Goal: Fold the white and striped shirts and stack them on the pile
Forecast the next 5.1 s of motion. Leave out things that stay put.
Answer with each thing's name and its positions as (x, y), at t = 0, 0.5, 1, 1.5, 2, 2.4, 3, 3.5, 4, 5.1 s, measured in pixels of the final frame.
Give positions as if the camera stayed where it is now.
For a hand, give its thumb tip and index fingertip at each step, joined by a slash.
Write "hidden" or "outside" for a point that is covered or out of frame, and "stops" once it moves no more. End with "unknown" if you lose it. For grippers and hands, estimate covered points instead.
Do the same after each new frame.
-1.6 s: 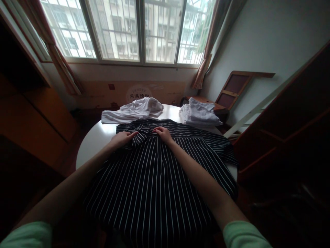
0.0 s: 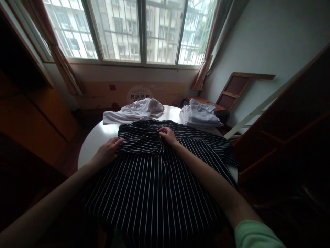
left hand: (118, 152)/(125, 141) (107, 149)/(107, 147) (107, 150)/(106, 151) (105, 148)/(106, 150) (104, 148)/(105, 149) (107, 149)/(107, 150) (99, 144)/(102, 144) (103, 146)/(103, 146) (102, 146)/(104, 147) (99, 147)/(100, 147)
right hand: (160, 133)/(159, 131) (157, 149)/(155, 147) (157, 151)/(155, 144) (156, 156)/(153, 157) (170, 144)/(171, 145) (221, 152)/(226, 161) (215, 146)/(219, 148) (209, 146)/(217, 150) (212, 152)/(219, 155) (224, 154)/(225, 154)

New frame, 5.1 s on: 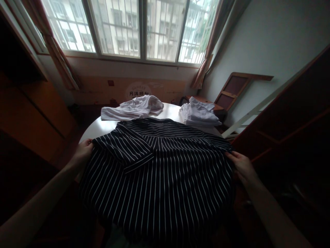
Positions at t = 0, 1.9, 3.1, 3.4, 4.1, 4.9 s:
right hand: (222, 152)/(224, 152) (231, 146)/(231, 148) (162, 158)/(157, 156) (157, 172)/(155, 171) (160, 170)/(154, 169) (160, 167)/(156, 168)

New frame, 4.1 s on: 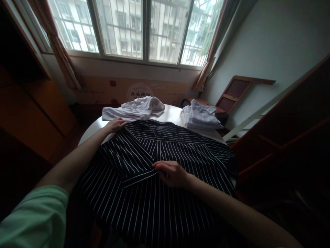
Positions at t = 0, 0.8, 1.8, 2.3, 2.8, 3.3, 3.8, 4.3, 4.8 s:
left hand: (125, 123)/(126, 125) (127, 125)/(125, 125) (128, 124)/(125, 123) (105, 154)/(110, 143) (98, 153)/(95, 153) (97, 154)/(99, 151) (98, 155)/(103, 151) (113, 149)/(110, 151) (109, 147)/(109, 149)
right hand: (160, 173)/(154, 172) (160, 170)/(157, 170) (160, 170)/(157, 171) (160, 169)/(157, 170) (162, 166)/(159, 167) (154, 183)/(152, 172) (160, 177)/(154, 178) (159, 176)/(155, 177) (161, 174)/(156, 175)

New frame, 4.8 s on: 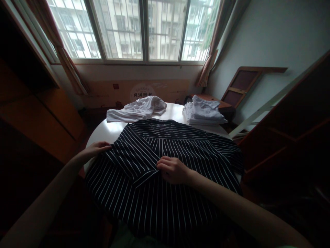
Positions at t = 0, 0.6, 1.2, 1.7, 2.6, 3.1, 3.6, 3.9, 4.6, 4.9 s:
left hand: (114, 147)/(114, 148) (108, 154)/(111, 149) (101, 156)/(108, 152) (111, 157)/(112, 154) (102, 158)/(109, 151) (103, 158)/(106, 154) (103, 154)/(104, 152) (103, 155)/(109, 152) (107, 158)/(111, 152) (105, 157)/(110, 152)
right hand: (163, 171)/(158, 172) (167, 166)/(160, 166) (166, 172)/(164, 174) (158, 191)/(155, 178) (152, 200)/(149, 193) (166, 191)/(160, 176) (173, 176)/(173, 180) (171, 178)/(169, 180) (139, 197)/(134, 196) (143, 192)/(140, 190)

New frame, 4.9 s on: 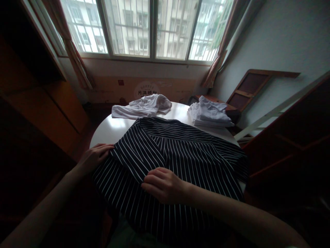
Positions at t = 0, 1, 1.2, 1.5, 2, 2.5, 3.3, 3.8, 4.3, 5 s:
black shirt with white stripes: (169, 175) (166, 175) (167, 175) (167, 175) (164, 175) (163, 175) (161, 176) stops
left hand: (110, 153)/(115, 148) (116, 146)/(115, 149) (112, 145)/(113, 147) (126, 134)/(124, 137) (140, 124)/(143, 124) (138, 123)/(138, 123) (145, 131)/(141, 126) (144, 131)/(141, 125) (144, 131)/(141, 125) (164, 150)/(161, 147)
right hand: (147, 190)/(144, 188) (171, 176)/(164, 174) (173, 176)/(167, 176) (172, 184)/(165, 181) (172, 181)/(164, 181) (170, 177)/(165, 177) (212, 174)/(209, 174) (233, 183)/(235, 178) (267, 156)/(264, 152) (214, 173)/(206, 162)

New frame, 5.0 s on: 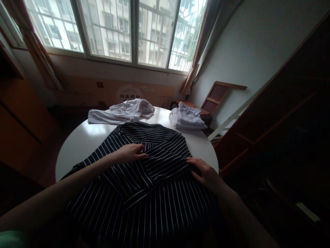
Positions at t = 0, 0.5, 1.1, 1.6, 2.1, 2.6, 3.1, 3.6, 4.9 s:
left hand: (148, 155)/(145, 152) (148, 151)/(141, 155) (133, 157)/(133, 159) (134, 171)/(135, 166) (136, 177)/(138, 171) (135, 178)/(138, 167) (135, 178)/(138, 166) (135, 175)/(138, 165) (152, 221)/(166, 197)
right hand: (194, 171)/(187, 161) (196, 167)/(192, 160) (200, 169)/(195, 167) (195, 168)/(193, 165) (178, 132)/(172, 132) (172, 127)/(170, 124) (170, 138)/(169, 133) (191, 176)/(183, 165) (195, 169)/(185, 162)

